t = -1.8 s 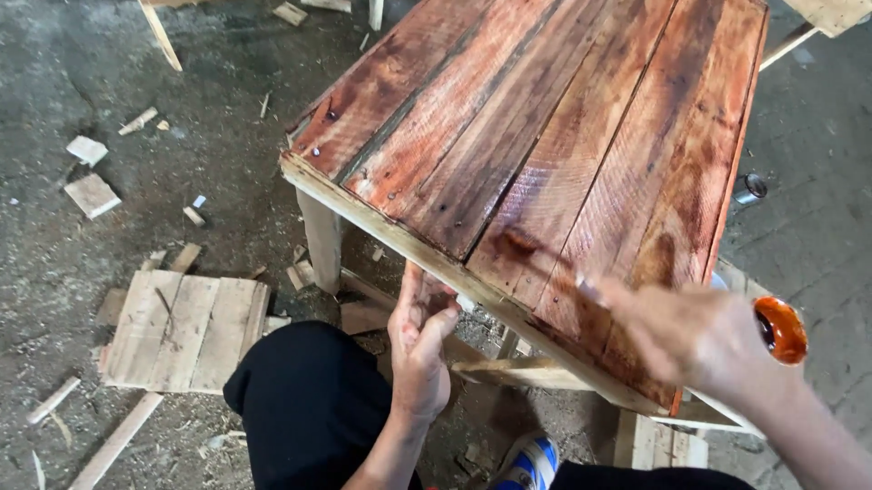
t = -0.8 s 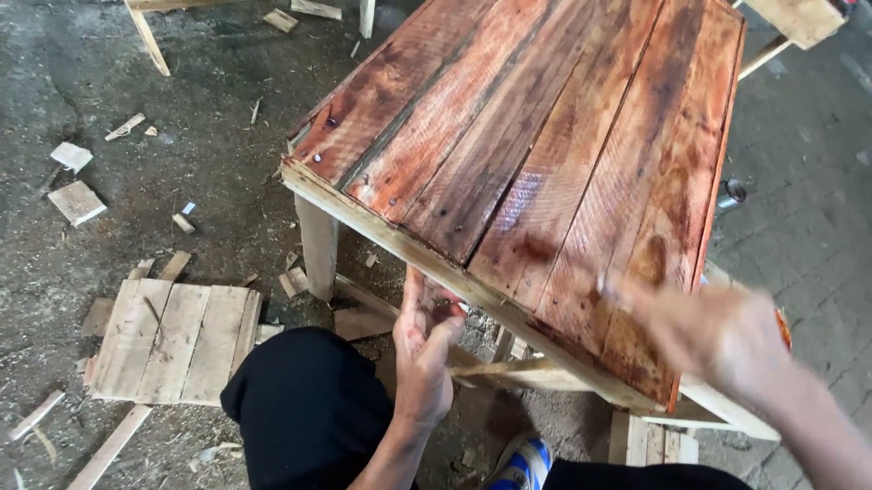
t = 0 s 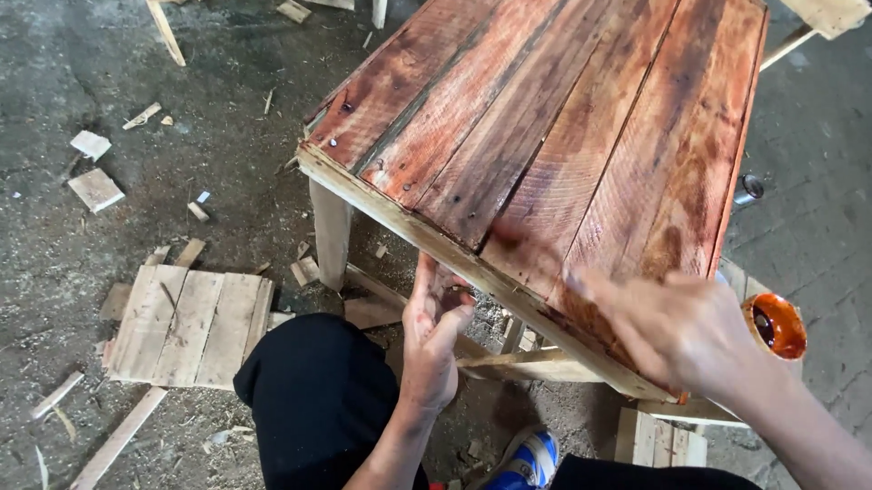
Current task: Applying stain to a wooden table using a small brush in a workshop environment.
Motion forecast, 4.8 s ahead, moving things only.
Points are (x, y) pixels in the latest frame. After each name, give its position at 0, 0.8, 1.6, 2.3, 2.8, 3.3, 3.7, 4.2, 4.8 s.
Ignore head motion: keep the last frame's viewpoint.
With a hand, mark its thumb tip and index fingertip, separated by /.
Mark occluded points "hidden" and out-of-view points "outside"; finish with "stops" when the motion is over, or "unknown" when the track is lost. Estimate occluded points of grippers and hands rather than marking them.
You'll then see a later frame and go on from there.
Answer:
small stain-covered toothbrush: (556, 268) (565, 233) (627, 213) (613, 278) (565, 345) (643, 219) (674, 160) (685, 141) (616, 264)
left hand: (466, 308)/(438, 244) (466, 311)/(438, 242) (467, 307)/(444, 240) (464, 315)/(444, 236) (462, 317)/(435, 237) (465, 316)/(432, 242) (460, 315)/(424, 250) (458, 317)/(419, 251) (462, 317)/(417, 250)
right hand: (603, 290)/(587, 250) (608, 253)/(572, 236) (665, 261)/(636, 240) (633, 335)/(631, 348) (624, 382)/(595, 356) (671, 258)/(649, 239) (688, 197)/(681, 183) (702, 178)/(692, 159) (658, 285)/(638, 245)

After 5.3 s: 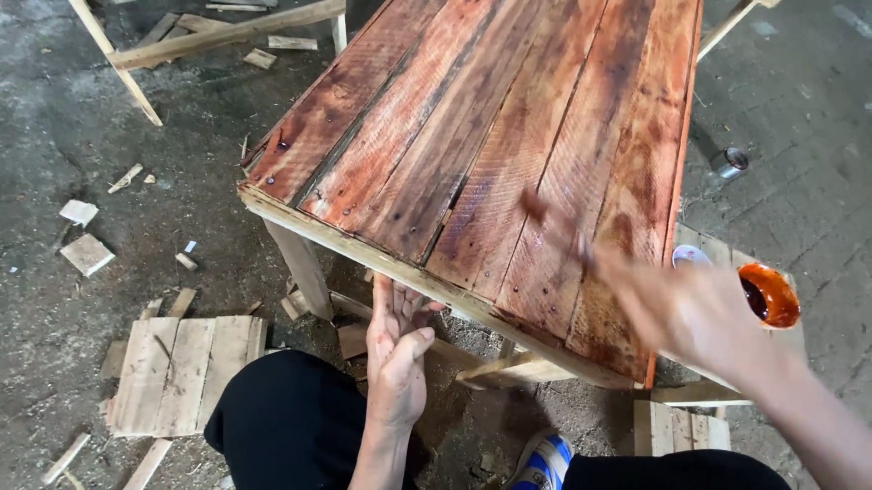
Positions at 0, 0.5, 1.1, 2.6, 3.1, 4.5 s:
small stain-covered toothbrush: (578, 245) (583, 262) (593, 249) (607, 168) (580, 290) (656, 269)
right hand: (618, 271)/(593, 242) (624, 289)/(601, 268) (632, 274)/(616, 242) (637, 189)/(625, 167) (633, 324)/(606, 286) (690, 328)/(672, 295)

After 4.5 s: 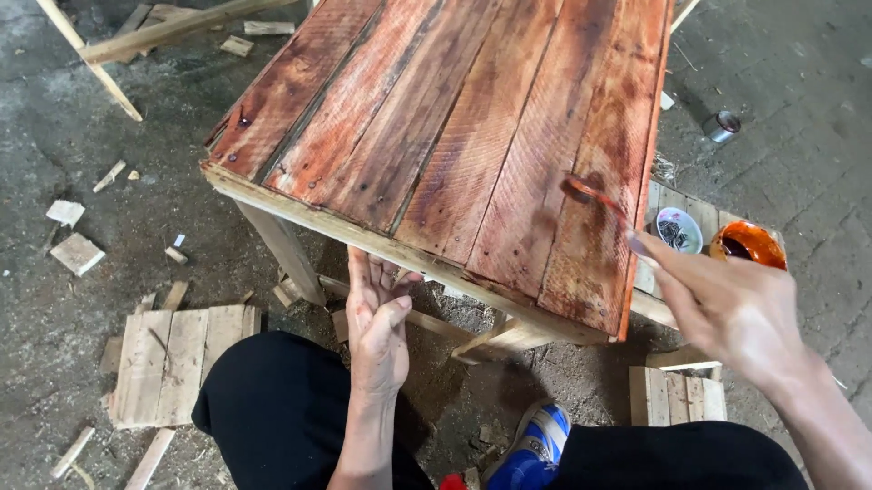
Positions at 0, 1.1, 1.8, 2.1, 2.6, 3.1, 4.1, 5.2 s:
small stain-covered toothbrush: (624, 227) (639, 188) (645, 221) (641, 183) (648, 200) (662, 208) (646, 228) (651, 243)
left hand: (403, 298)/(356, 241) (399, 301)/(358, 239) (393, 303)/(357, 244) (393, 303)/(358, 243) (389, 302)/(356, 241) (391, 301)/(358, 244) (389, 304)/(358, 245) (333, 280)/(346, 254)
right hand: (657, 283)/(639, 252) (677, 220)/(656, 213) (679, 255)/(661, 229) (673, 218)/(654, 199) (678, 239)/(664, 214) (693, 245)/(676, 214) (680, 271)/(659, 241) (676, 312)/(671, 262)

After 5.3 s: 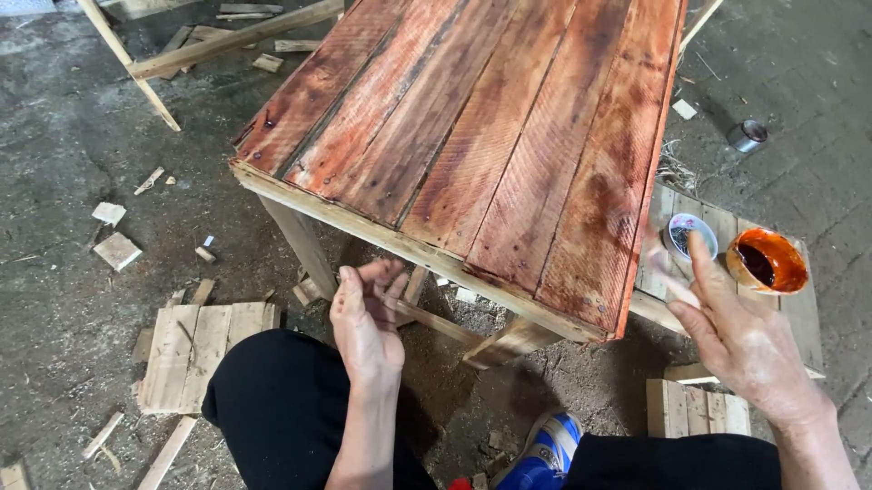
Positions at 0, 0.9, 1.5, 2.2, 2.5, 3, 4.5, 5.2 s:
small stain-covered toothbrush: (654, 259) (648, 256) (681, 209) (659, 180) (677, 230) (671, 222) (670, 206) (674, 198)
left hand: (345, 269)/(375, 272) (352, 267)/(397, 260) (367, 265)/(394, 258) (398, 263)/(414, 268) (403, 269)/(410, 267) (396, 268)/(411, 264) stops
right hand: (675, 308)/(685, 243) (702, 293)/(668, 308) (725, 242)/(733, 227) (722, 213)/(688, 218) (736, 254)/(705, 248) (710, 247)/(703, 255) (718, 232)/(704, 244) (690, 206)/(715, 252)

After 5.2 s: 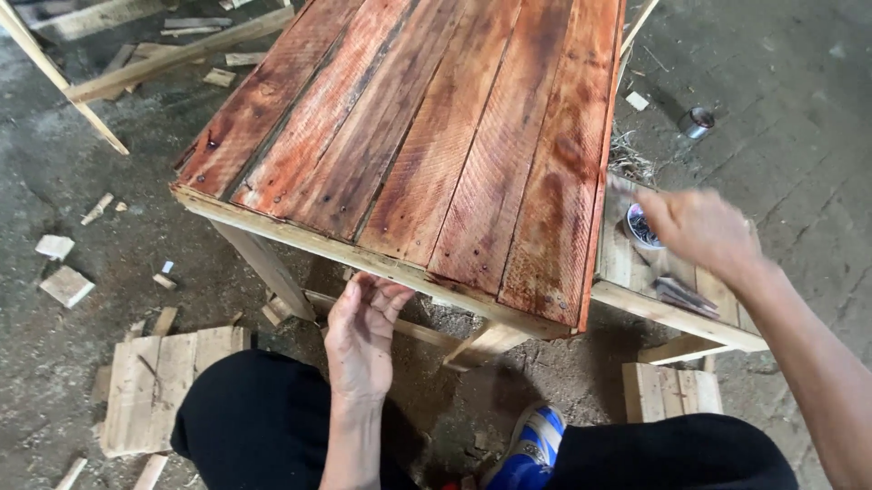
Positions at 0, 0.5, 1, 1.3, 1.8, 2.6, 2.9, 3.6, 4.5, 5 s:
small stain-covered toothbrush: (627, 193) (613, 167) (622, 123) (635, 189) (629, 166) (631, 251) (633, 146) (626, 182) (629, 292) (630, 266)
left hand: (352, 286)/(373, 280) (355, 288)/(376, 280) (353, 290)/(375, 279) (350, 290)/(372, 279) (344, 288)/(368, 279) (346, 290)/(372, 280) (346, 293)/(372, 277) (343, 296)/(373, 280) (343, 296)/(374, 280) (375, 295)/(374, 284)
right hand: (642, 200)/(668, 242) (642, 179)/(653, 204) (651, 133)/(651, 170) (659, 194)/(677, 238) (646, 180)/(664, 221) (661, 262)/(654, 283) (658, 165)/(654, 193) (654, 207)/(666, 251) (658, 318)/(668, 345) (654, 286)/(669, 321)

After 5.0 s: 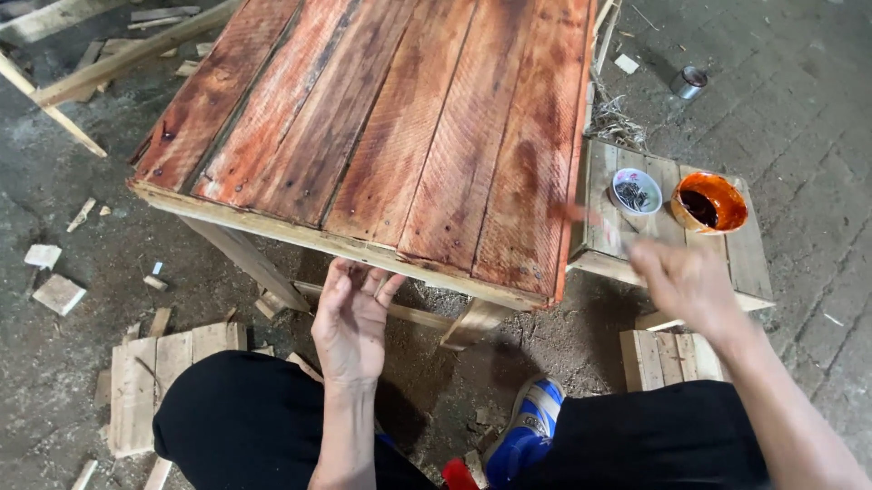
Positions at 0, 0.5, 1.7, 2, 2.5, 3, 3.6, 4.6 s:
small stain-covered toothbrush: (610, 230) (615, 318) (575, 175) (579, 175) (585, 58) (588, 19) (587, 28) (590, 100)
left hand: (348, 278)/(347, 268) (459, 314)/(440, 301) (451, 295)/(433, 300) (452, 297)/(446, 302) (453, 305)/(432, 293) (451, 306)/(434, 295) (453, 307)/(431, 313) (452, 309)/(437, 302)
right hand: (636, 249)/(652, 283) (642, 332)/(662, 358) (606, 180)/(634, 219) (610, 173)/(631, 186) (606, 64)/(632, 107) (602, 17)/(628, 49) (600, 29)/(626, 70) (602, 102)/(640, 138)

